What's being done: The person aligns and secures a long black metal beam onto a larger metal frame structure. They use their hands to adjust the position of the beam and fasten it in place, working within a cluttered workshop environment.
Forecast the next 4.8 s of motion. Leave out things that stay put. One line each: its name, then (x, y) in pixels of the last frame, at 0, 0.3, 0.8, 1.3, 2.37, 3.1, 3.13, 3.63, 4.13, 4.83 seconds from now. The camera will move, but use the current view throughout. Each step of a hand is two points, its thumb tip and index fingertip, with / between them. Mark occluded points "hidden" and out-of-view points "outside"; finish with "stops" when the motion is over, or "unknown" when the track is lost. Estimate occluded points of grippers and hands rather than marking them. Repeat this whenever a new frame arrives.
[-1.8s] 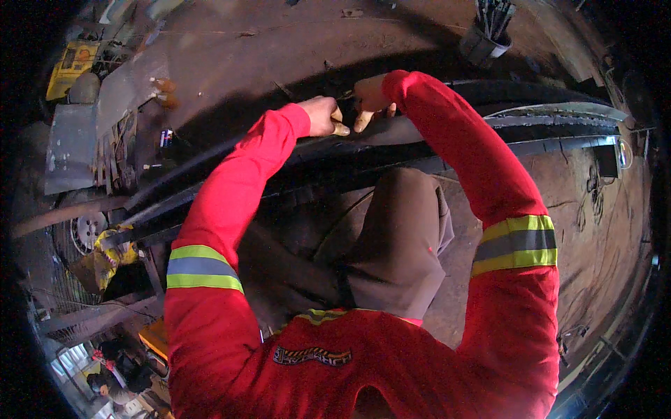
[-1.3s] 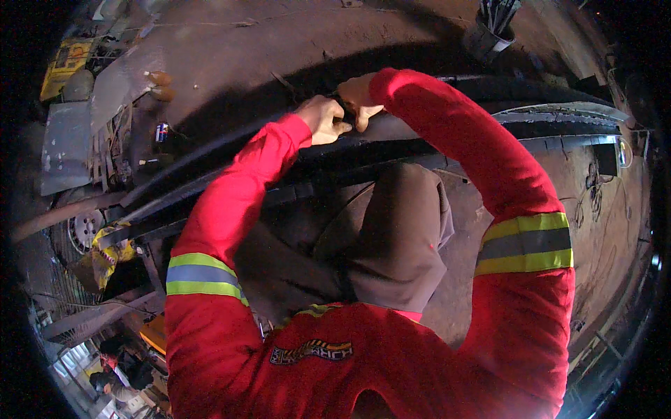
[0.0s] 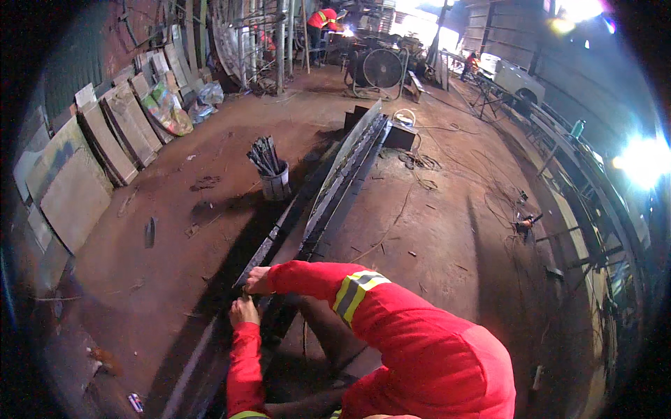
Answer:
long black metal beam: (255, 297) (255, 296) (267, 268) (267, 286) (267, 282) (270, 285) (271, 285) (270, 278) (273, 271) (276, 272)
left hand: (250, 304)/(244, 299) (247, 299)/(245, 299) (261, 272)/(251, 277) (262, 285)/(257, 295) (263, 281)/(258, 282) (265, 287)/(254, 285) (266, 286)/(255, 284) (267, 275)/(260, 280) (272, 266)/(260, 278) (276, 270)/(265, 270)
right hand: (255, 292)/(252, 289) (258, 289)/(253, 285) (265, 260)/(265, 261) (268, 276)/(263, 279) (272, 276)/(267, 273) (267, 279)/(259, 276) (267, 278)/(259, 276) (273, 267)/(269, 262) (278, 260)/(277, 259) (281, 263)/(271, 258)

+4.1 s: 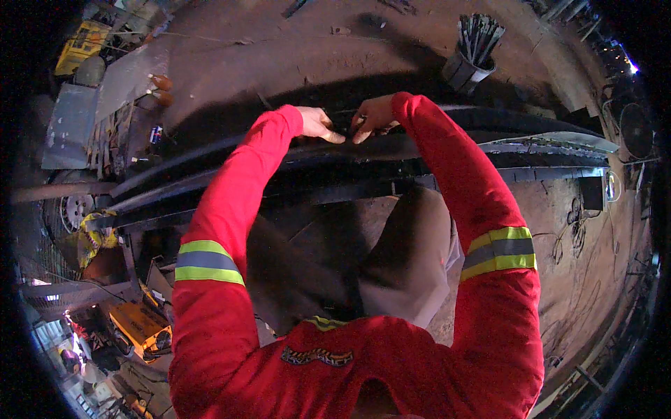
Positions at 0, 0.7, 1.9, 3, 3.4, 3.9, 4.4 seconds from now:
long black metal beam: (341, 147) (343, 150) (344, 144) (361, 147) stops
left hand: (343, 142)/(325, 136) (345, 148)/(337, 135) (338, 137)/(336, 133) (366, 139)/(359, 136) (368, 153)/(364, 135) (371, 144)/(360, 135) (365, 142)/(358, 134)
right hand: (355, 143)/(361, 138) (356, 148)/(356, 132) (354, 141)/(356, 132) (381, 146)/(384, 133) (383, 143)/(383, 126) (380, 144)/(383, 128) (379, 137)/(381, 132)

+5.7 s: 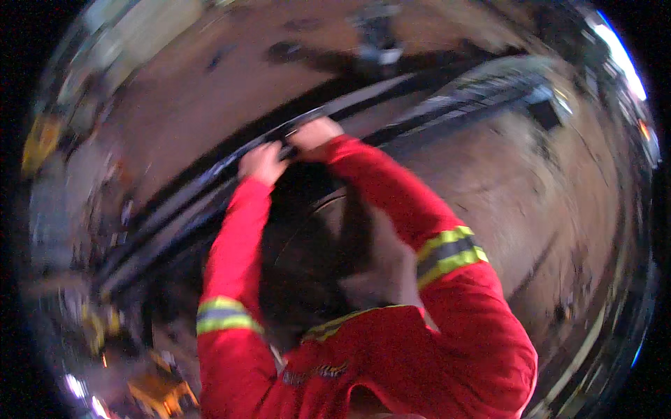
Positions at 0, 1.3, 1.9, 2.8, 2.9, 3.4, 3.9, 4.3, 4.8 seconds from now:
long black metal beam: (283, 157) (357, 121) (353, 119) (346, 130) (346, 130) (340, 120) (329, 123) (336, 123) (339, 119)
left hand: (286, 158)/(278, 144) (362, 112)/(348, 113) (359, 114)/(346, 115) (354, 120)/(351, 112) (354, 122)/(351, 111) (348, 117)/(339, 112) (333, 132)/(323, 121) (339, 127)/(326, 119) (340, 124)/(329, 113)
right hand: (301, 149)/(302, 138) (379, 108)/(388, 101) (371, 110)/(374, 111) (368, 121)/(364, 106) (367, 121)/(361, 104) (367, 116)/(365, 105) (364, 120)/(362, 107) (363, 120)/(361, 107) (362, 117)/(358, 103)

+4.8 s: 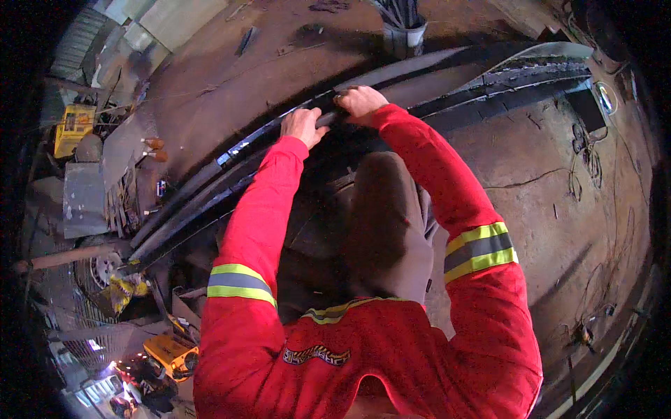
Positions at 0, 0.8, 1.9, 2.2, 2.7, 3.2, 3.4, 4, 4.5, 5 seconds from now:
long black metal beam: (323, 124) (333, 122) (337, 124) (338, 117) (322, 136) (333, 123) (332, 116) (343, 104) stops
left hand: (324, 129)/(312, 119) (346, 113)/(332, 111) (363, 118)/(356, 107) (360, 102)/(355, 104) (353, 117)/(350, 121) (361, 112)/(356, 105) (360, 104)/(360, 98) (369, 84)/(365, 87) (364, 96)/(357, 98) (362, 100)/(357, 100)
right hand: (346, 118)/(341, 104) (361, 110)/(371, 100) (371, 109)/(371, 101) (371, 104)/(378, 97) (356, 126)/(349, 121) (367, 105)/(366, 98) (369, 100)/(372, 98) (391, 81)/(401, 73) (377, 95)/(382, 84) (379, 98)/(375, 88)

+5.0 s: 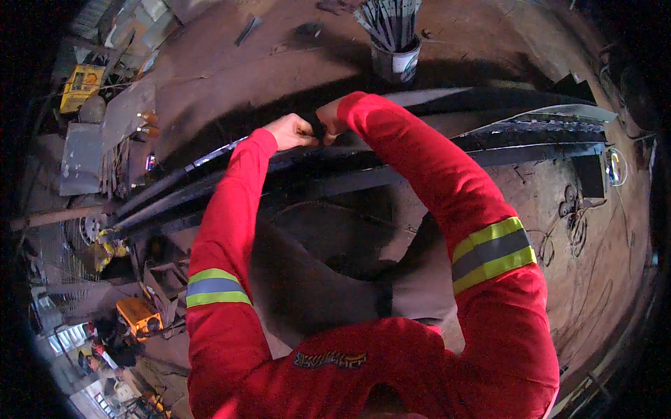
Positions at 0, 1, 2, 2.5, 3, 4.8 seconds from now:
long black metal beam: (296, 152) (300, 149) (300, 144) (313, 142) (311, 142) (320, 140)
left hand: (312, 146)/(309, 144) (325, 145)/(324, 133) (311, 147)/(304, 135) (334, 136)/(331, 128) (333, 132)/(332, 125) (355, 127)/(348, 120)
right hand: (329, 148)/(332, 132) (333, 141)/(329, 135) (351, 139)/(351, 126) (343, 128)/(359, 117) (345, 139)/(346, 123) (363, 126)/(371, 115)

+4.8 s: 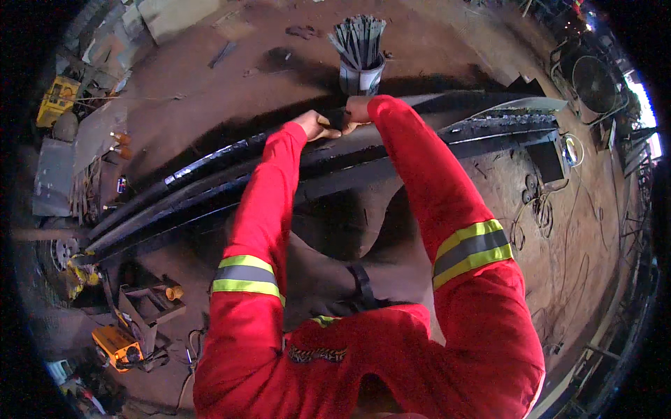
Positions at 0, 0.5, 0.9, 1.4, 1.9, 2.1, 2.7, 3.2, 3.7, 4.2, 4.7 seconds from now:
long black metal beam: (305, 148) (307, 150) (309, 147) (309, 147) (319, 143) (317, 147) (323, 143) (314, 144) (309, 149) (316, 145) (334, 141)
left hand: (338, 135)/(329, 130) (336, 139)/(331, 131) (337, 141)/(326, 132) (342, 141)/(331, 128) (355, 135)/(341, 128) (352, 137)/(342, 128) (354, 144)/(347, 129) (346, 143)/(340, 131) (355, 139)/(346, 127) (363, 127)/(348, 129) (355, 135)/(346, 135)
right hand: (344, 133)/(350, 125) (343, 136)/(339, 127) (340, 132)/(340, 128) (345, 134)/(345, 129) (363, 132)/(366, 126) (363, 137)/(362, 125) (356, 135)/(346, 123) (358, 133)/(356, 129) (367, 133)/(365, 122) (380, 123)/(387, 113) (372, 131)/(383, 121)

